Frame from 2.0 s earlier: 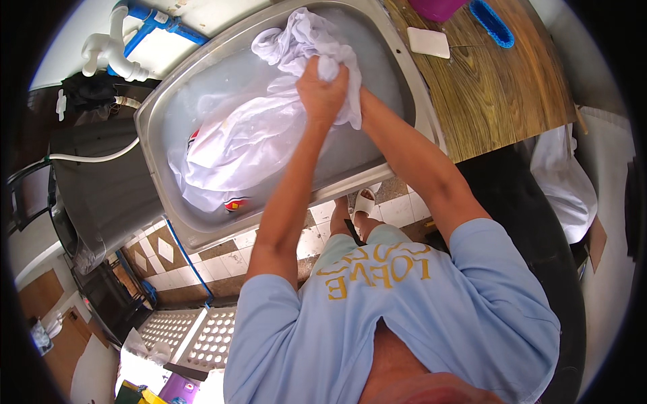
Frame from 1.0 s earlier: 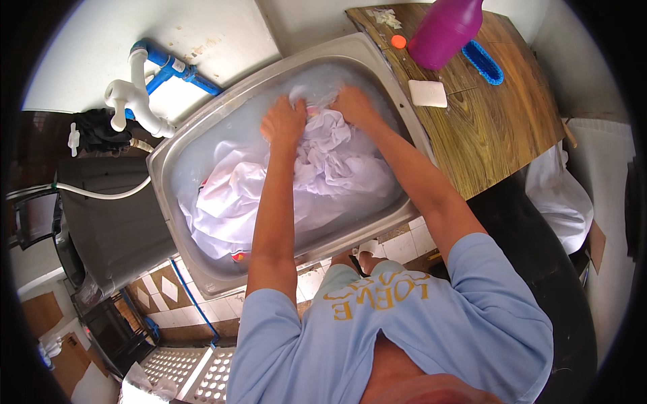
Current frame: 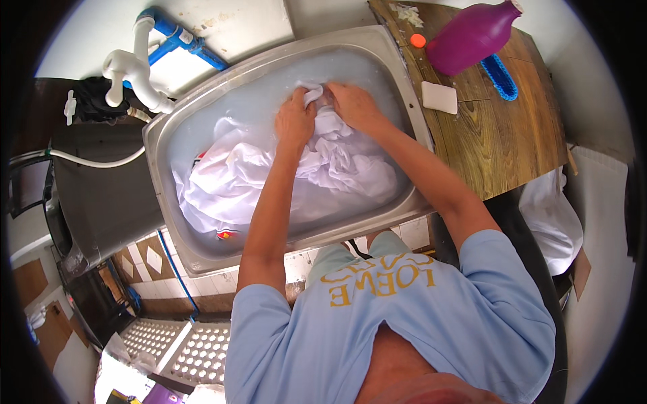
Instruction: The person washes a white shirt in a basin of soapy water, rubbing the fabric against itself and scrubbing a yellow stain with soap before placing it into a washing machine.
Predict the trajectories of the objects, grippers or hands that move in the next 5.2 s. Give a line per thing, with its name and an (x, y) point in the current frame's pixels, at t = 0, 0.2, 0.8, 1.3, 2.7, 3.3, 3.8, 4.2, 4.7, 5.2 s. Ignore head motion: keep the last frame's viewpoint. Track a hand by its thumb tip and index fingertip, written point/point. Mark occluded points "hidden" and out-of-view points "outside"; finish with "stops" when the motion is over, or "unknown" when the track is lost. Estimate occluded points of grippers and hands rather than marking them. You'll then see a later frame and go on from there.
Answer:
white Dickies logo T-shirt: (339, 154) (345, 156) (360, 142) (362, 126) (351, 123) (346, 157) (343, 150) (346, 160) (339, 125) (325, 75)
left hand: (313, 102)/(306, 94) (311, 100)/(305, 94) (324, 97)/(319, 93) (321, 86)/(308, 83) (289, 78)/(280, 69) (322, 94)/(316, 85) (321, 80)/(316, 86) (321, 110)/(312, 112) (332, 93)/(300, 57) (310, 97)/(297, 83)
right hand: (334, 98)/(330, 92) (332, 98)/(330, 95) (343, 84)/(337, 73) (366, 86)/(351, 71) (388, 59)/(378, 49) (345, 98)/(345, 83) (340, 83)/(329, 89) (335, 101)/(334, 95) (302, 52)/(302, 46) outside

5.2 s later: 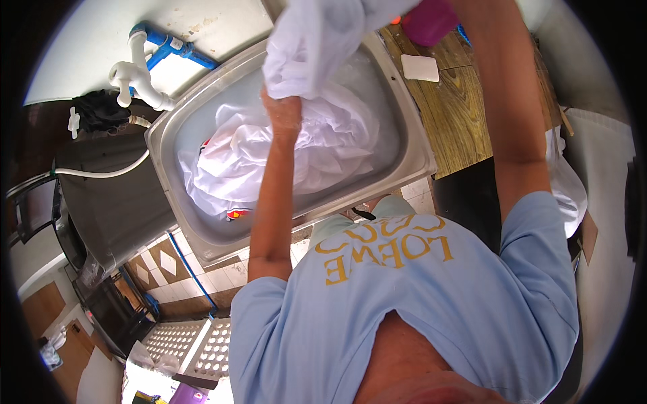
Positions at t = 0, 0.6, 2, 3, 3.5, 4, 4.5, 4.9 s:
white Dickies logo T-shirt: (308, 61) (302, 68) (324, 84) (296, 94) (322, 81) (310, 120) (325, 122) (286, 140)
left hand: (299, 83)/(286, 72) (298, 47)/(288, 26) (312, 124)/(278, 90) (269, 80)/(256, 81) (313, 81)/(301, 74) (371, 145)/(366, 145) (381, 139)/(378, 141) (342, 171)/(332, 170)
right hand: outside (322, 87)/(320, 19) (382, 48)/(339, 47) (331, 55)/(287, 65) (319, 49)/(305, 58) (292, 118)/(304, 119) (312, 127)/(321, 118) (268, 139)/(271, 134)

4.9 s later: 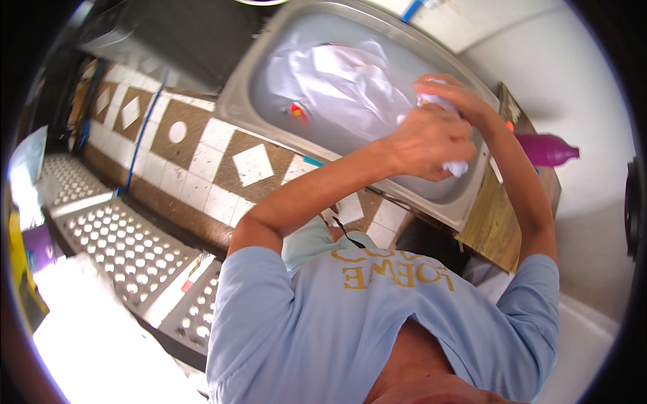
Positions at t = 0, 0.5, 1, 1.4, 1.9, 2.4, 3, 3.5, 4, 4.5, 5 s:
white Dickies logo T-shirt: (437, 106) (143, 148) (88, 197) (68, 171) (67, 142) (40, 136) (44, 128) (35, 126) (35, 114) (44, 103) (42, 101)
left hand: (452, 160)/(457, 152) (103, 157)/(116, 154) (65, 200)/(70, 198) (59, 200)/(57, 197) (60, 215)/(58, 214) (28, 205)/(27, 202) unknown
right hand: (419, 92)/(413, 92) (149, 77)/(174, 65) (89, 183)/(78, 169) (57, 157)/(57, 151) (56, 95)/(60, 92) unknown

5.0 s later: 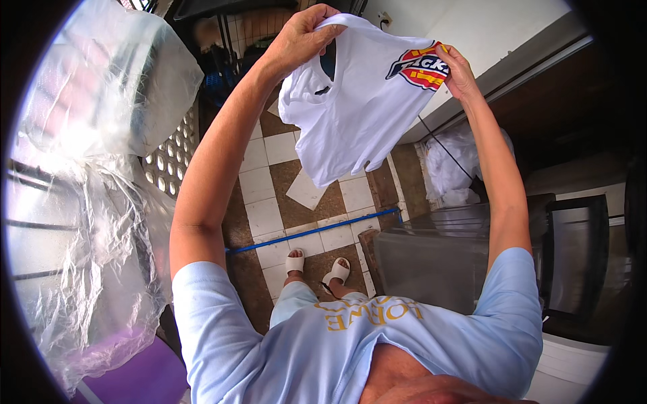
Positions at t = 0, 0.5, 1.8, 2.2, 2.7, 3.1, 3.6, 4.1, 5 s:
white Dickies logo T-shirt: (356, 96) (328, 116) (355, 95) (351, 91) (347, 98) (346, 100) (340, 106) (367, 106) (366, 135)
left hand: (346, 27)/(345, 24) (366, 23)/(369, 24) (280, 37)/(283, 38) (278, 27)/(282, 32) (272, 35)/(281, 38) (351, 38)/(356, 40) (340, 50)/(341, 41) (338, 42)/(342, 47) (393, 78)/(401, 67)
right hand: (438, 45)/(431, 44) (364, 48)/(368, 32) (465, 29)/(463, 22) (462, 37)/(455, 29) (453, 36)/(444, 28) (400, 43)/(394, 33) (413, 34)/(389, 45) (481, 43)/(453, 58) (416, 88)/(397, 94)

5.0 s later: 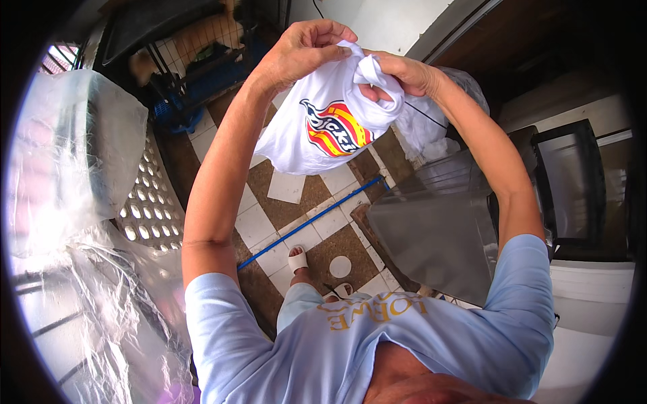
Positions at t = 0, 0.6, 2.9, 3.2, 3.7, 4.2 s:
white Dickies logo T-shirt: (329, 119) (364, 128) (567, 234) (505, 224) stops
left hand: (341, 53)/(347, 39) (296, 66)/(309, 85) (615, 210)/(612, 206) (514, 214)/(530, 199) (519, 294)/(522, 285) (529, 286)/(531, 272)
right hand: (369, 57)/(350, 69) (450, 37)/(428, 46) unknown

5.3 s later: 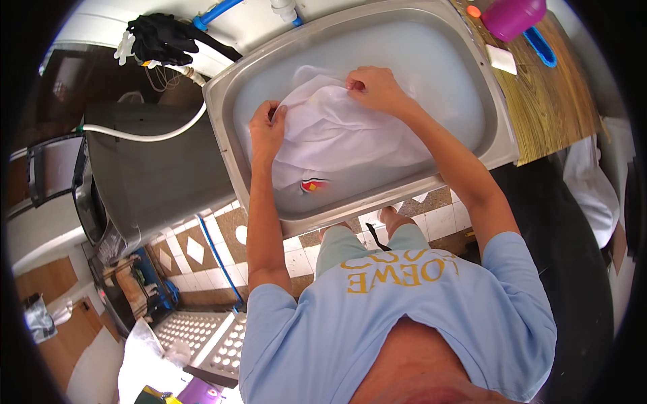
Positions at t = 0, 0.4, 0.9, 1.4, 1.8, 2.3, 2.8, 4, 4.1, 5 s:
white shirt with red logo and yellow stain: (334, 131) (331, 134) (329, 130) (345, 112) (377, 105) (360, 98) (383, 113) (396, 96) stops
left hand: (284, 108)/(282, 107) (282, 101)/(281, 100) (291, 94)/(292, 88) (318, 67)/(322, 65) (367, 39)/(371, 41) (418, 46)/(418, 45) (420, 43)/(417, 45) (384, 14)/(380, 33) (380, 14)/(378, 33) outside
right hand: (354, 92)/(353, 88) (352, 103)/(353, 101) (346, 86)/(344, 88) (372, 53)/(366, 57) (409, 37)/(398, 43) (415, 41)/(408, 50) (416, 41)/(406, 48) (413, 29)/(400, 40) (410, 33)/(396, 40) (401, 39)/(392, 38)

